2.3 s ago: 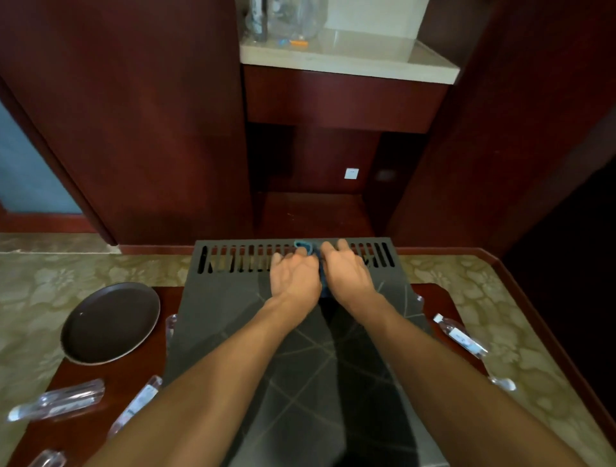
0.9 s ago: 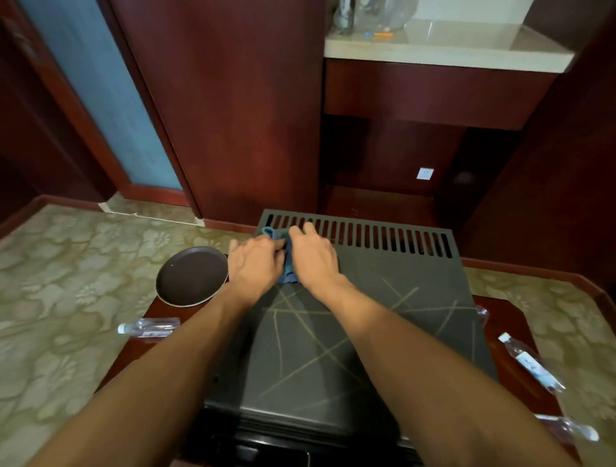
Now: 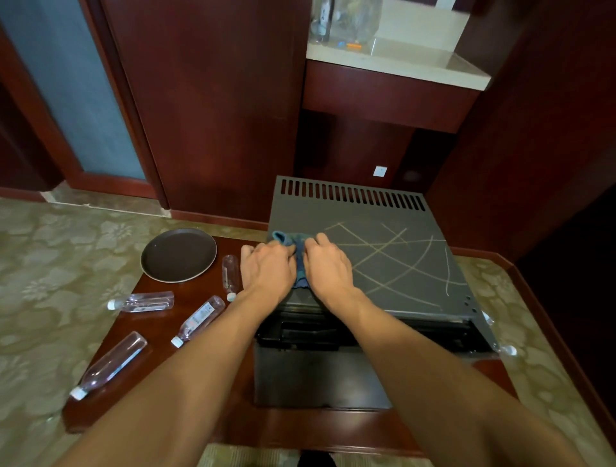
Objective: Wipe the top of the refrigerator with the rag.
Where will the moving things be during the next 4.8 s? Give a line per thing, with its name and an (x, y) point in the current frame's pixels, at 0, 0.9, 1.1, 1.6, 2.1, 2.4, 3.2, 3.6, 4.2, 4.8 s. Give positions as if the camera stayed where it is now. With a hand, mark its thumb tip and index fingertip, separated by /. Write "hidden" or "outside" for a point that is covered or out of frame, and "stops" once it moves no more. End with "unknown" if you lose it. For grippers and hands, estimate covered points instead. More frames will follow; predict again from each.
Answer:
blue rag: (299, 258) (315, 299) (339, 302) (317, 249) (332, 208) (335, 214) (360, 303) (370, 288) (358, 218) (375, 222)
left hand: (291, 252)/(292, 250) (310, 293)/(305, 290) (333, 298)/(326, 299) (309, 244)/(307, 248) (325, 207)/(323, 200) (328, 210)/(326, 204) (356, 298)/(350, 293) (367, 288)/(363, 281) (356, 219)/(351, 212) (368, 221)/(365, 219)
right hand: (310, 254)/(309, 252) (327, 317)/(326, 289) (349, 320)/(347, 291) (331, 250)/(326, 238) (337, 208)/(338, 197) (342, 214)/(342, 204) (370, 308)/(371, 291) (378, 301)/(380, 279) (363, 217)/(362, 209) (378, 222)/(379, 216)

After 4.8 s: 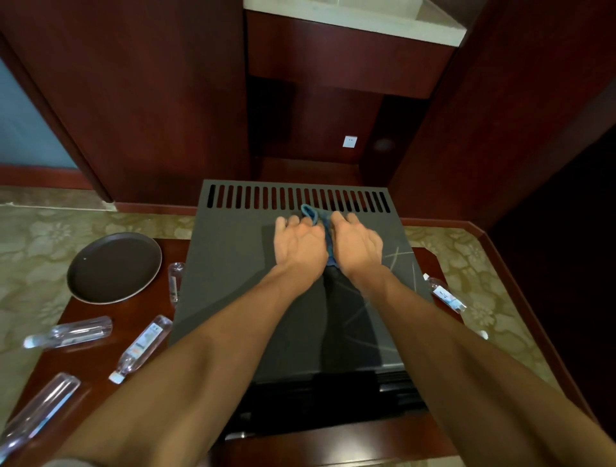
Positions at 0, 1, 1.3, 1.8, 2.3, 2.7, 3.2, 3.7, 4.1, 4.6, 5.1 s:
blue rag: (328, 237) (378, 349) (374, 318) (359, 233) (384, 225) (405, 252) (433, 327) (412, 347) (386, 289) (387, 252) (441, 334)
left hand: (319, 238)/(317, 233) (377, 363)/(363, 345) (366, 328)/(358, 315) (353, 236)/(349, 229) (377, 231)/(370, 218) (393, 254)/(392, 249) (426, 337)/(414, 322) (404, 352)/(397, 335) (374, 286)/(372, 279) (380, 253)/(377, 246) (434, 340)/(428, 329)
right hand: (332, 237)/(332, 229) (383, 365)/(388, 341) (383, 321)/(382, 306) (366, 230)/(364, 220) (388, 218)/(389, 214) (414, 247)/(411, 245) (447, 322)/(443, 318) (422, 353)/(419, 329) (399, 283)/(390, 272) (394, 255)/(394, 239) (456, 336)/(449, 324)

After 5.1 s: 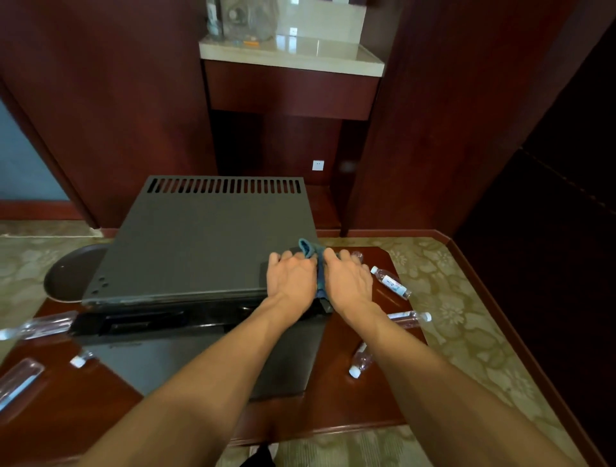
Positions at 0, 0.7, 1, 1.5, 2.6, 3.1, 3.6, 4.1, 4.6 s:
blue rag: (320, 269) (223, 320) (121, 329) (110, 326) (211, 316) (266, 312) (286, 311) (232, 316) (296, 303)
left hand: (313, 273)/(311, 267) (208, 316)/(208, 307) (102, 317)/(110, 304) (99, 307)/(102, 311) (197, 304)/(194, 309) (258, 300)/(253, 307) (271, 300)/(271, 302) (223, 298)/(221, 305) (295, 314)/(289, 303)
right hand: (329, 268)/(326, 261) (229, 337)/(230, 303) (128, 347)/(129, 313) (118, 309)/(123, 305) (218, 298)/(224, 298) (274, 290)/(278, 288) (291, 290)/(297, 292) (242, 294)/(248, 294) (303, 300)/(304, 292)

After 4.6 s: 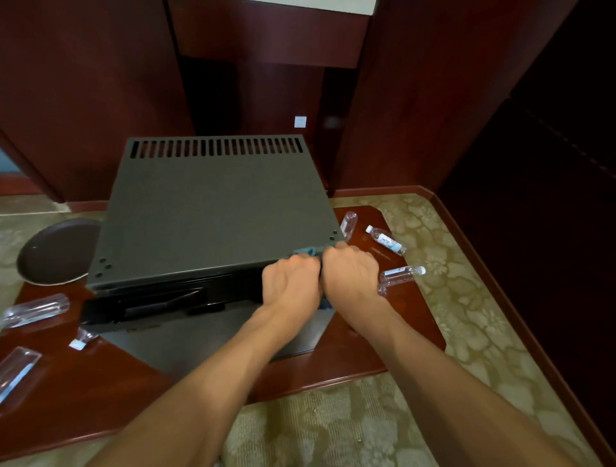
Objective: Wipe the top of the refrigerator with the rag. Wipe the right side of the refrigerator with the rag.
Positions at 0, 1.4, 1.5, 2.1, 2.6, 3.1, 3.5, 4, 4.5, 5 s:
blue rag: (320, 270) (290, 284) (274, 285) (111, 315) (137, 310) (308, 280) (324, 279) (215, 295) (96, 315) (74, 336)
left hand: (320, 281)/(313, 270) (275, 270)/(276, 263) (259, 272)/(259, 268) (96, 298)/(101, 295) (130, 290)/(129, 291) (302, 275)/(301, 268) (311, 265)/(313, 261) (200, 280)/(202, 275) (73, 303)/(83, 300) (56, 312)/(64, 311)
right hand: (327, 267)/(326, 258) (295, 260)/(296, 269) (278, 263)/(282, 270) (117, 288)/(126, 288) (145, 287)/(153, 282) (317, 267)/(321, 266) (330, 258)/(331, 262) (216, 274)/(224, 281) (105, 293)/(115, 295) (86, 322)/(94, 310)

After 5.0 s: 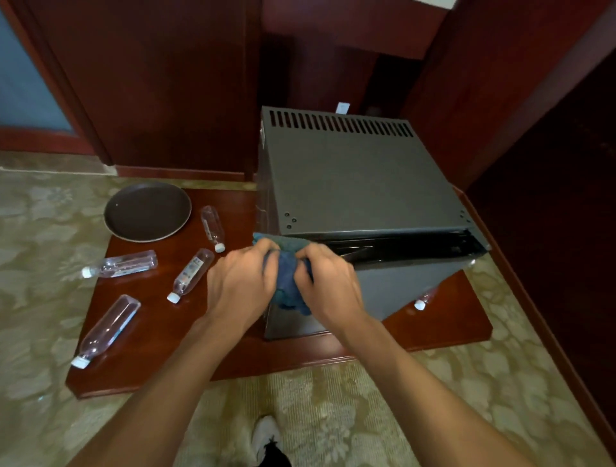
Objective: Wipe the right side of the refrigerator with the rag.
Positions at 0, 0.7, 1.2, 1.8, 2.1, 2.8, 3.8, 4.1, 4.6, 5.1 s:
blue rag: (287, 273) (291, 271) (285, 280) (279, 306) (269, 287) (281, 297) (273, 316) (267, 328) (264, 339) (262, 334)
left hand: (273, 252)/(274, 253) (280, 278)/(276, 266) (277, 286)/(275, 273) (274, 310)/(270, 301) (264, 284)/(269, 274) (272, 290)/(273, 284) (266, 310)/(264, 311) (260, 325)/(258, 324) (259, 340)/(260, 337) (259, 329)/(258, 327)
right hand: (302, 262)/(298, 254) (303, 285)/(311, 274) (294, 291)/(297, 290) (284, 314)/(284, 315) (274, 288)/(284, 297) (285, 303)/(299, 302) (274, 320)/(284, 325) (267, 332)/(274, 340) (265, 344)/(271, 346) (265, 340)/(269, 343)

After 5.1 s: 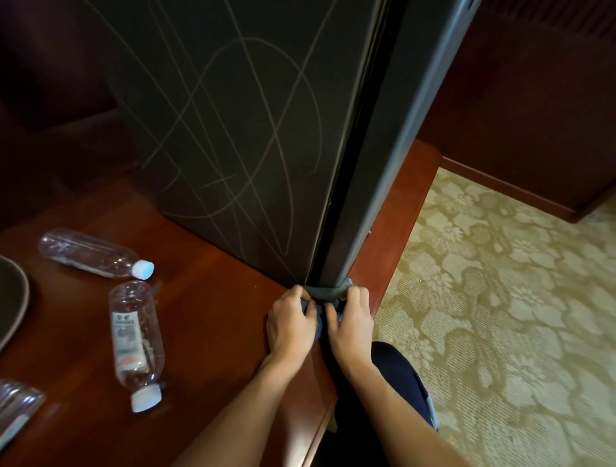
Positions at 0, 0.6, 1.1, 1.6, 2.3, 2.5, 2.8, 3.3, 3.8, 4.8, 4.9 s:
blue rag: (322, 302) (316, 303) (289, 298) (291, 291) (285, 293) (287, 293) (283, 292) (294, 258) (295, 240) (308, 154) (311, 104)
left hand: (313, 301)/(310, 300) (301, 300)/(298, 297) (277, 295)/(269, 283) (275, 293)/(269, 286) (268, 296)/(268, 287) (268, 295)/(266, 284) (268, 289)/(260, 288) (282, 260)/(278, 256) (284, 246)/(280, 242) (292, 163)/(286, 154) (299, 125)/(291, 112)
right hand: (330, 305)/(341, 302) (330, 304)/(335, 304) (318, 299)/(321, 296) (299, 297)/(315, 293) (290, 303)/(306, 284) (293, 306)/(311, 286) (294, 295)/(309, 278) (304, 272)/(316, 257) (309, 245)/(323, 231) (310, 173)/(337, 140) (319, 125)/(354, 89)

